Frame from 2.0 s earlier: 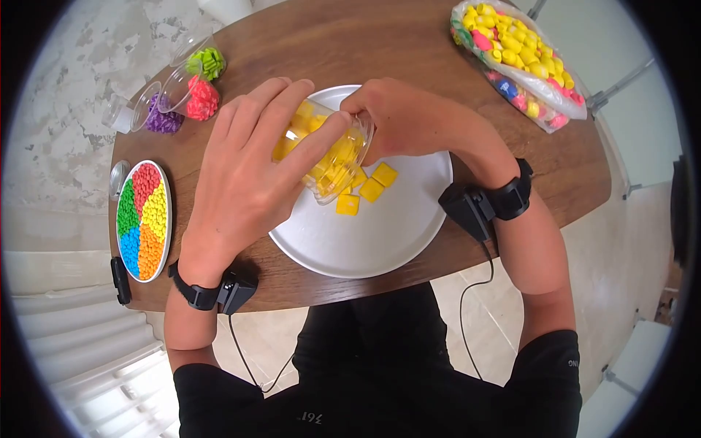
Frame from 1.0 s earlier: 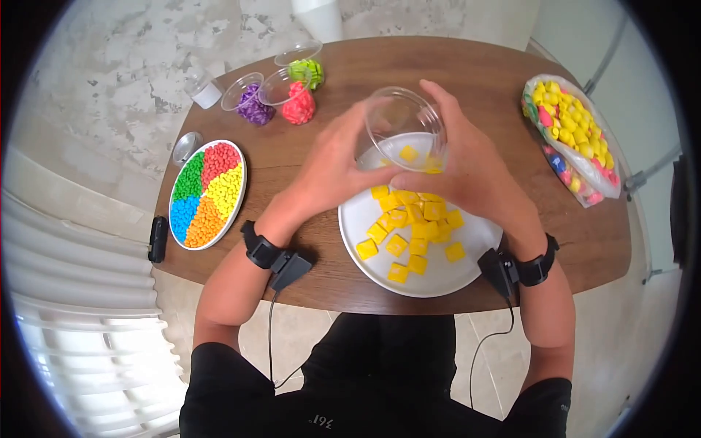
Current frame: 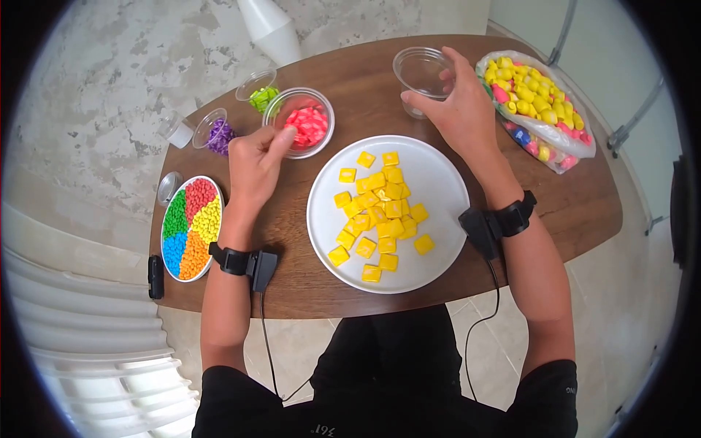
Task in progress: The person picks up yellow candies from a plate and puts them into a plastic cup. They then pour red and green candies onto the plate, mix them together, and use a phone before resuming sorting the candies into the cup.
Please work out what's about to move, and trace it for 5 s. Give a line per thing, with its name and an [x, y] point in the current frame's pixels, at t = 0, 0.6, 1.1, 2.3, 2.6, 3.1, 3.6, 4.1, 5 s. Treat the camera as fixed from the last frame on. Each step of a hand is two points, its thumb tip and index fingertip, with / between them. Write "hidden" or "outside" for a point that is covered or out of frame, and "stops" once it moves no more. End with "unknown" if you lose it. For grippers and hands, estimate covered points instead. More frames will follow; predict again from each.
clear plastic cup: [300, 123] [390, 165] [393, 174] [382, 131] [386, 116] [383, 115] [355, 171] [274, 150] [227, 151]
red square candies: [307, 126] [389, 156] [393, 163] [390, 186] [399, 199] stops
left hand: [292, 132]/[286, 138] [374, 220]/[368, 149] [375, 220]/[375, 149] [376, 220]/[361, 203] [373, 206]/[348, 199] [360, 192]/[363, 172] [357, 178]/[340, 106] [265, 133]/[264, 132] [210, 142]/[210, 142]
right hand: [408, 96]/[446, 53] [418, 94]/[445, 56] [379, 133]/[407, 139] [370, 125]/[392, 98] [378, 106]/[403, 84] [382, 99]/[404, 85] [370, 116]/[379, 144] [370, 123]/[378, 136] [372, 138]/[381, 139]

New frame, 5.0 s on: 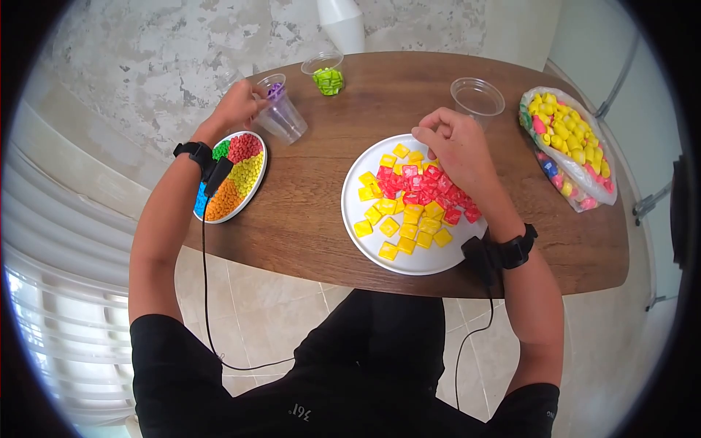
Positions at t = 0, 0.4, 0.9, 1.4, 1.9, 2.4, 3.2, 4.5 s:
clear plastic cup: [325, 72] [325, 72] [325, 72] [325, 72] [325, 72] [319, 75] [410, 102] [412, 123]
green square candies: [328, 81] [328, 81] [328, 81] [328, 81] [328, 81] [323, 78] [413, 109] [406, 140]
left hand: [267, 103]/[266, 103] [258, 101]/[256, 104] [251, 93]/[247, 79] [281, 101]/[267, 106] [284, 99]/[274, 76] [317, 90]/[314, 70] [394, 138]/[390, 116] [372, 128]/[380, 137]
right hand: [417, 132]/[424, 135] [415, 134]/[422, 140] [416, 134]/[423, 139] [416, 132]/[423, 138] [421, 124]/[428, 132] [419, 113]/[425, 119] [452, 82]/[420, 111] [411, 126]/[421, 102]

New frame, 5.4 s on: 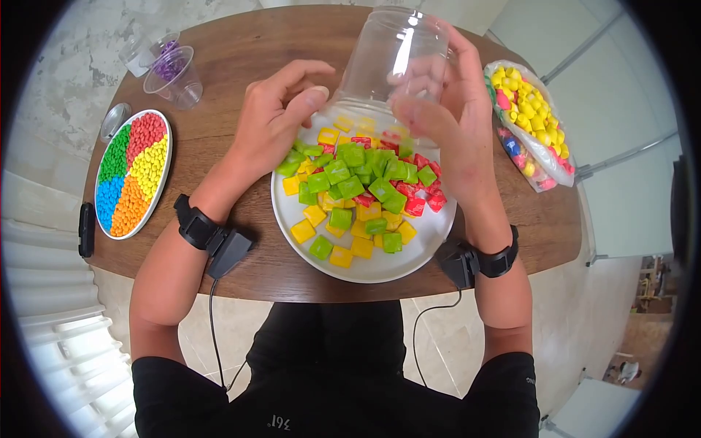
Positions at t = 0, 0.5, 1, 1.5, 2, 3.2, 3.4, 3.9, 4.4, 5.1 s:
clear plastic cup: [394, 77] [370, 118] [274, 43] [285, 59] [288, 58] [294, 61] stops
yellow square candies: [353, 224] [353, 224] [353, 224] [335, 222] [332, 220] [326, 221] [328, 220] [328, 228] [334, 223] [338, 221]
red square candies: [400, 184] [400, 184] [400, 184] [363, 189] [342, 183] [320, 159] [344, 180] [353, 161] [383, 172] [366, 187]
green square candies: [356, 178] [356, 178] [356, 178] [332, 183] [330, 172] [340, 194] [343, 189] [335, 199] [346, 199] [361, 199]
left hand: [319, 93]/[329, 76] [356, 117]/[369, 31] [304, 75]/[274, 33] [303, 84]/[277, 53] [308, 87]/[280, 51] [307, 88]/[281, 48] [309, 89]/[283, 47] [310, 91]/[284, 49] stops
right hand: [391, 102]/[422, 28] [409, 61]/[367, 87] [368, 170]/[368, 99] [375, 242]/[332, 149] [369, 204]/[347, 149] [352, 214]/[344, 188] [355, 197]/[345, 162] [321, 226]/[316, 180] [335, 221]/[322, 153] [375, 164]/[373, 140]

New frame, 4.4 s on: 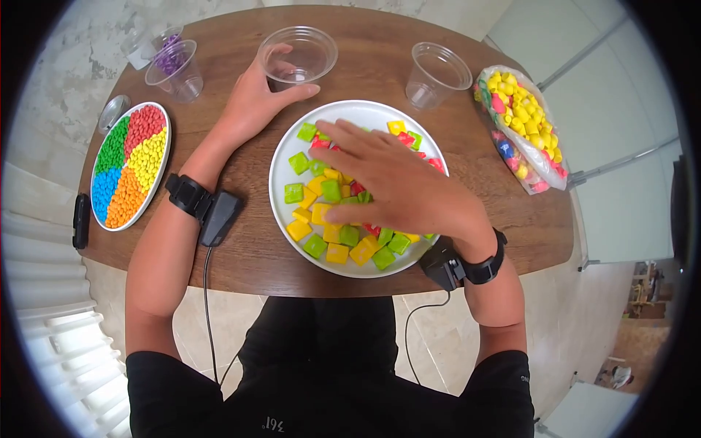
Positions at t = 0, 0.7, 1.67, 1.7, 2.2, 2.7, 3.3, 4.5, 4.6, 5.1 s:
clear plastic cup: [297, 60] [296, 61] [298, 61] [298, 61] [298, 61] [297, 61] [299, 61] [314, 55] [298, 62] [291, 71]
yellow square candies: [329, 219] [333, 217] [332, 217] [332, 217] [332, 217] [332, 217] [323, 215] [329, 200] [318, 194] [301, 196]
red square candies: [378, 170] [361, 184] [365, 179] [367, 180] [370, 181] [370, 181] [345, 183] [367, 183] [337, 186] [344, 184]
green square candies: [342, 195] [355, 195] [354, 180] [355, 180] [354, 188] [354, 188] [335, 186] [350, 183] [328, 188] [341, 205]
left hand: [313, 90]/[287, 49] [308, 90]/[288, 50] [309, 90]/[288, 50] [309, 91]/[289, 50] [308, 91]/[289, 51] [307, 90]/[289, 52] [309, 91]/[289, 51] [315, 91]/[280, 39] [305, 91]/[277, 40] [277, 83]/[251, 30]
right hand: [331, 216]/[319, 149] [371, 161]/[369, 138] [412, 181]/[427, 185] [402, 183]/[417, 183] [427, 143]/[438, 143] [404, 157]/[421, 149] [356, 243]/[320, 146] [366, 232]/[349, 145] [361, 250]/[340, 148] [332, 225]/[332, 154]

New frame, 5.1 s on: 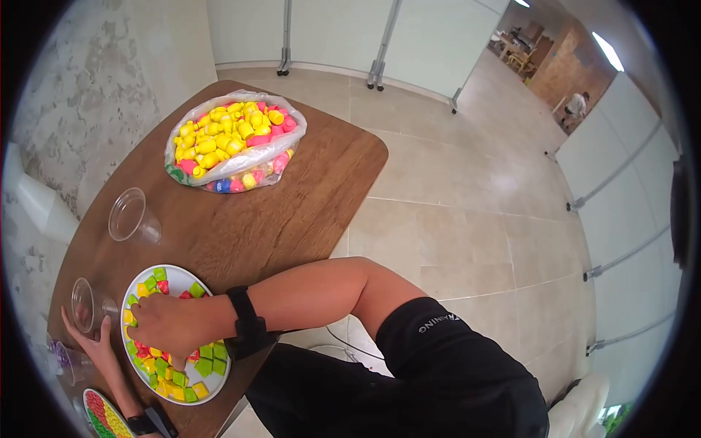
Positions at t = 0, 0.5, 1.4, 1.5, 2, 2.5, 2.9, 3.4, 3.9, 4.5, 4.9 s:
green square candies: [184, 345] [182, 352] [180, 345] [178, 348] [171, 339] stops
left hand: [99, 318]/[63, 305] outside/[101, 428] outside outside outside outside outside outside outside outside outside
right hand: [187, 364]/[142, 333] [170, 351]/[144, 339] [166, 359]/[141, 346] [163, 360]/[143, 346] outside outside outside outside outside outside outside

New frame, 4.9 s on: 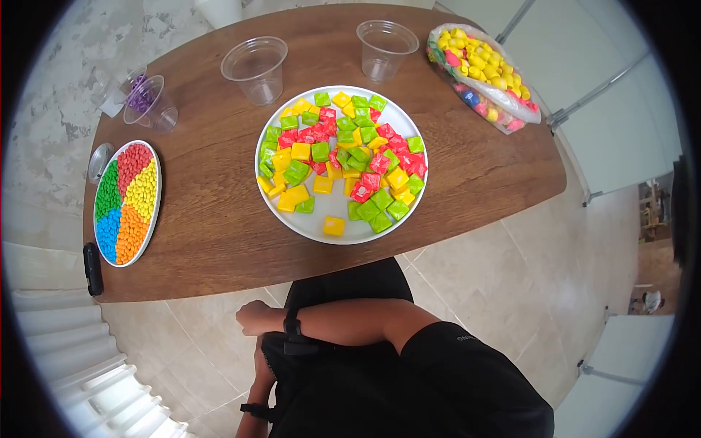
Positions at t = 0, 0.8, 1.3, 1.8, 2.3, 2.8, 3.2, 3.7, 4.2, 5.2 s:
smartphone in orange case: hidden hidden [222, 389] [234, 350] [236, 344] stops
left hand: [285, 349]/[272, 328] [273, 385]/[269, 373] [211, 399]/[209, 391] [248, 358]/[251, 352] [254, 360]/[246, 349] [262, 361]/[245, 347] [260, 358]/[246, 346] [254, 356]/[244, 347] [241, 352]/[241, 341] [217, 348]/[238, 334]
right hand: [249, 330]/[250, 323] [246, 326]/[250, 318] [227, 331]/[243, 333] [201, 327]/[209, 339] [209, 317]/[211, 327] [211, 314]/[214, 324] [208, 311]/[213, 323] [208, 310]/[212, 319] [209, 310]/[217, 322] [214, 317]/[213, 319]

